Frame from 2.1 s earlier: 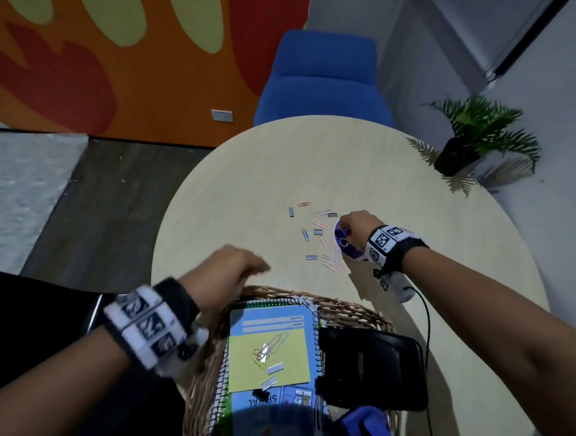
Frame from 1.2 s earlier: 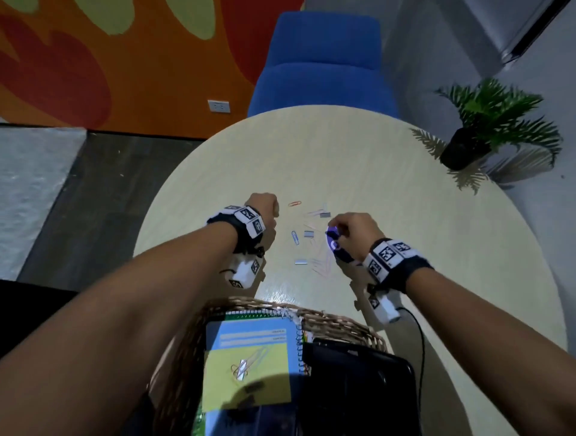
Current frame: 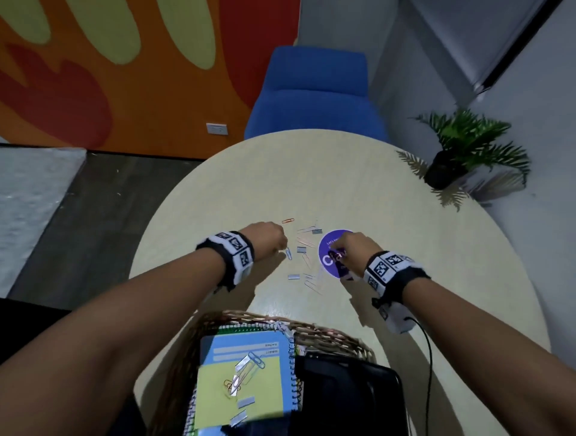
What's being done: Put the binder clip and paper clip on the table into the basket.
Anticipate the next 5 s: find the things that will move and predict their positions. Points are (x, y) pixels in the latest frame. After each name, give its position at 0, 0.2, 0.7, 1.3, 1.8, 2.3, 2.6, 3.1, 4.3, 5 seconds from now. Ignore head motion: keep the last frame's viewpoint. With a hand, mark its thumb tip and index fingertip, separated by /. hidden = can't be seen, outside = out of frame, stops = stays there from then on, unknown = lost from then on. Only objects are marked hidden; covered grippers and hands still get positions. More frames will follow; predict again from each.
blue paper clip: (288, 253) (288, 253) (289, 247) (227, 374) stops
small silver metal clip: (317, 231) (317, 231) (317, 231) (317, 231) (316, 228) (297, 274) (282, 310) (247, 396) stops
left hand: (276, 248)/(280, 248) (285, 250)/(289, 250) (284, 248)/(286, 241) (212, 303)/(228, 297) (281, 224)/(274, 224) (280, 226)/(276, 224) (268, 228)/(269, 224) (223, 354)/(230, 356) (292, 237)/(291, 237) (236, 361)/(244, 365)
right hand: (340, 255)/(334, 252) (339, 260)/(333, 254) (339, 250)/(342, 253) (273, 327)/(255, 338) (322, 229)/(316, 220) (322, 242)/(317, 239) (304, 265)/(296, 264) (302, 310)/(288, 293) (356, 242)/(355, 245) (285, 344)/(278, 349)

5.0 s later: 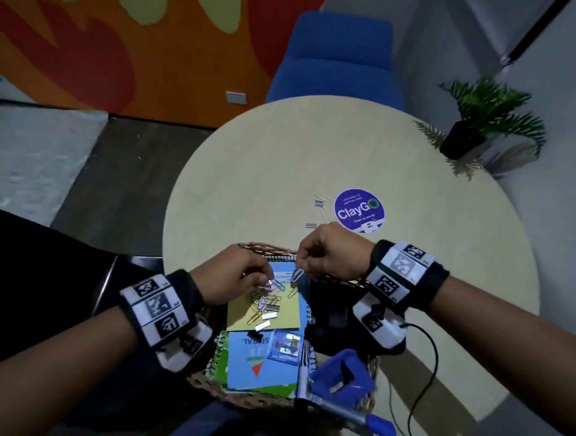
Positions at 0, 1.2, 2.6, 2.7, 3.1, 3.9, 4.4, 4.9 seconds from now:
left hand: (265, 276)/(270, 281) (312, 225)/(312, 225) (279, 210)/(282, 209) (288, 200)/(290, 197) (319, 191)/(318, 192) (306, 192)/(303, 188) (249, 264)/(255, 264) (286, 188)/(286, 184)
right hand: (307, 264)/(301, 267) (346, 228)/(338, 228) (295, 269)/(283, 272) (310, 245)/(296, 244) (340, 245)/(329, 243) (357, 230)/(359, 234) (302, 251)/(293, 255) (349, 221)/(343, 215)

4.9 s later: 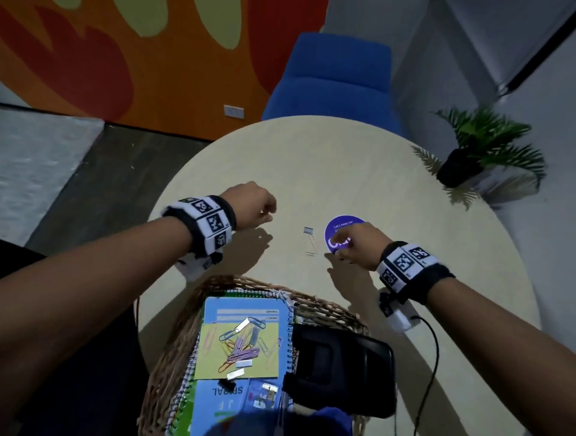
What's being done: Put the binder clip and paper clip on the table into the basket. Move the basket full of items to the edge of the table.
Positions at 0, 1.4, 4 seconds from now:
left hand: (271, 216)/(271, 211) (230, 317)/(236, 306) unknown
right hand: (338, 254)/(332, 246) (283, 289)/(271, 293) unknown

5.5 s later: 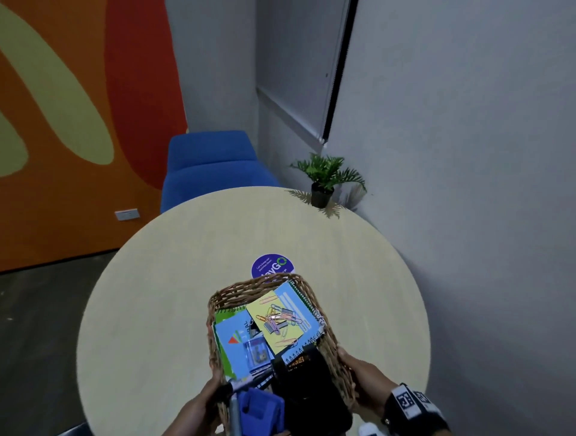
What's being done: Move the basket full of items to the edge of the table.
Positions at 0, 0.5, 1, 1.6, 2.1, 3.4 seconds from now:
wicker basket of stationery: (277, 355) (279, 341) (326, 278) (363, 240) (363, 237) (367, 234)
right hand: (334, 350)/(326, 370) (334, 342)/(324, 345) (383, 276)/(370, 286) (404, 239)/(397, 249) (405, 234)/(397, 243) (414, 247)/(406, 246)

